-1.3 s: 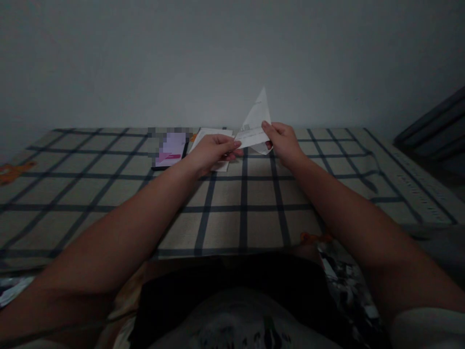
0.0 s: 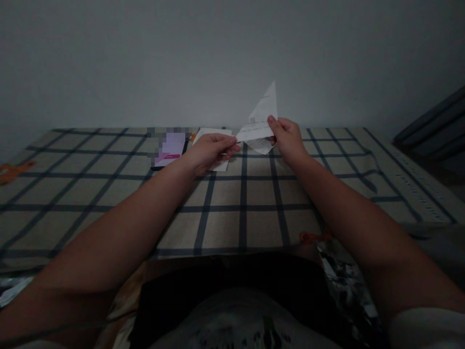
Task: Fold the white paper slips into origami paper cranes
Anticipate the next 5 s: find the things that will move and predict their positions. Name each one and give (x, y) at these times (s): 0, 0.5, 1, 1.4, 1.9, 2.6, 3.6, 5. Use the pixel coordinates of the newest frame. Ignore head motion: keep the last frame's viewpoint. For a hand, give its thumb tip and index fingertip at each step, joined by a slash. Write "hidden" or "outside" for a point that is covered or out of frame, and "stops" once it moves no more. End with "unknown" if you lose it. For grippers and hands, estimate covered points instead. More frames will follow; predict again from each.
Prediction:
white printed paper slip: (262, 121) (261, 121) (261, 121) (261, 121) (260, 122) (250, 128) (241, 136) (247, 124)
right hand: (268, 110)/(270, 133) (267, 113)/(270, 134) (268, 113)/(271, 135) (268, 113)/(270, 135) (270, 114)/(270, 135) (252, 125)/(264, 146) (247, 133)/(259, 149) (250, 128)/(262, 147)

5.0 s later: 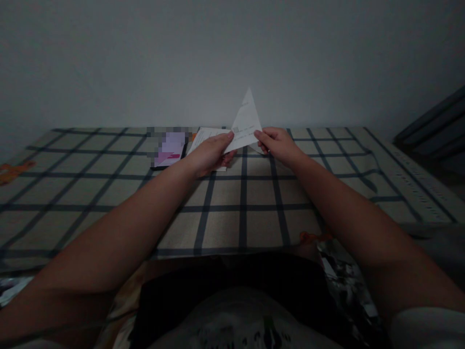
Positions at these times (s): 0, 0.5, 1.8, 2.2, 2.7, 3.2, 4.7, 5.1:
white printed paper slip: (246, 124) (247, 124) (246, 139) (241, 138) (238, 137) (238, 137) (241, 135) (240, 133)
left hand: (234, 133)/(236, 145) (236, 137)/(234, 147) (240, 139)/(241, 147) (238, 139)/(238, 144) (235, 141)/(234, 143) (235, 140)/(233, 140) (232, 138)/(230, 129) (243, 144)/(239, 128)
right hand: (249, 128)/(261, 147) (251, 122)/(260, 144) (249, 144)/(258, 153) (248, 136)/(258, 150) stops

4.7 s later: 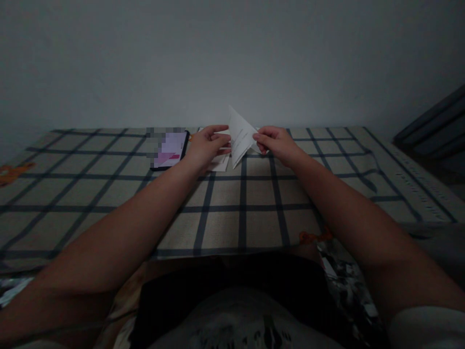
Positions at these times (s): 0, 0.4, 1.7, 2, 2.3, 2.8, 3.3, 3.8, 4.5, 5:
white printed paper slip: (240, 136) (239, 134) (234, 129) (231, 133) (230, 131) (231, 137) (229, 136) (242, 136) stops
left hand: (231, 139)/(229, 129) (242, 144)/(239, 128) unknown
right hand: (249, 136)/(258, 145) (247, 134)/(257, 144) (248, 142)/(258, 150) (249, 145)/(259, 153) (251, 140)/(258, 148) (250, 143)/(246, 131) (248, 147)/(247, 144) (252, 136)/(253, 136) (251, 135)/(256, 126) (256, 135)/(255, 120)

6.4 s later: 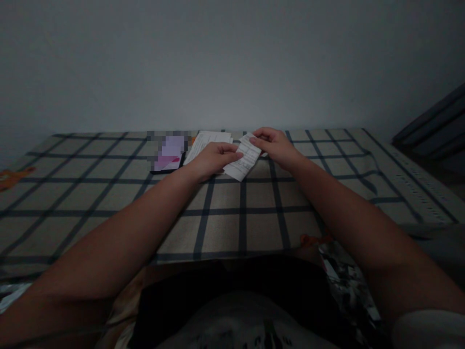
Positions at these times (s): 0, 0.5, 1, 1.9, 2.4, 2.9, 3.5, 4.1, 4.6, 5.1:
white printed paper slip: (243, 156) (242, 147) (241, 145) (240, 151) (239, 156) (236, 156) (236, 154) (235, 150) (235, 145) (234, 144)
left hand: (246, 155)/(244, 156) (242, 148)/(238, 151) (242, 146)/(237, 148) (243, 148)/(239, 151) (243, 153)/(240, 153) stops
right hand: (248, 141)/(250, 141) (246, 135)/(249, 141) (244, 143)/(249, 150) (243, 151)/(253, 156) (244, 147)/(253, 157) (240, 150)/(250, 161) stops

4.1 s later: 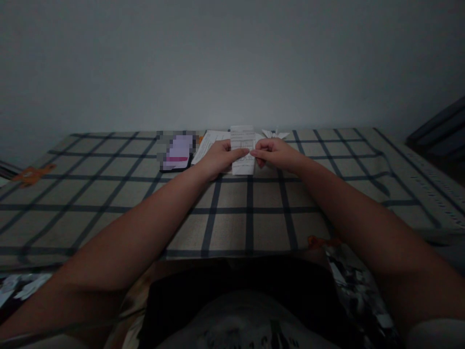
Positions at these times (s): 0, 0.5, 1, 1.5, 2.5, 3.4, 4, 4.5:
white printed paper slip: (243, 149) (242, 145) (242, 144) (239, 140) (240, 142) (237, 141) (243, 149) (246, 156)
left hand: (251, 152)/(251, 151) (251, 151)/(249, 149) (252, 153)/(249, 152) (251, 149)/(248, 147) (251, 146)/(249, 150) (247, 140)/(244, 143) (251, 148)/(249, 152) (254, 152)/(252, 159)

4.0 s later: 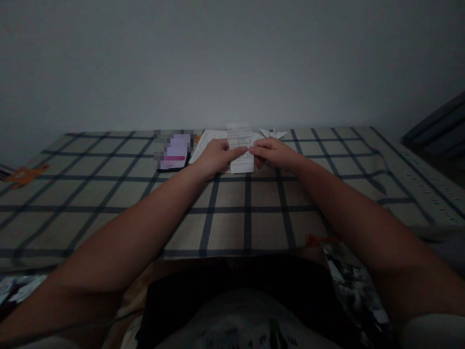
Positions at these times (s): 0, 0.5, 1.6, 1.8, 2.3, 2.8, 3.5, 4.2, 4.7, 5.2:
white printed paper slip: (240, 148) (244, 156) (243, 158) (244, 159) (243, 155) (242, 149) (238, 145) (237, 150) (238, 148) (239, 152)
left hand: (249, 147)/(247, 151) (252, 151)/(250, 158) (253, 152)/(244, 163) (253, 153)/(243, 164) (249, 147)/(246, 157) (248, 148)/(246, 151) (244, 145)/(244, 143) (248, 156)/(247, 151) stops
right hand: (247, 150)/(257, 161) (248, 149)/(257, 154) (249, 139)/(257, 152) (250, 134)/(258, 151) (247, 150)/(258, 158) (248, 149)/(257, 157) (248, 153)/(257, 160) (249, 154)/(252, 157) (249, 152)/(253, 154) (250, 156)/(253, 157)

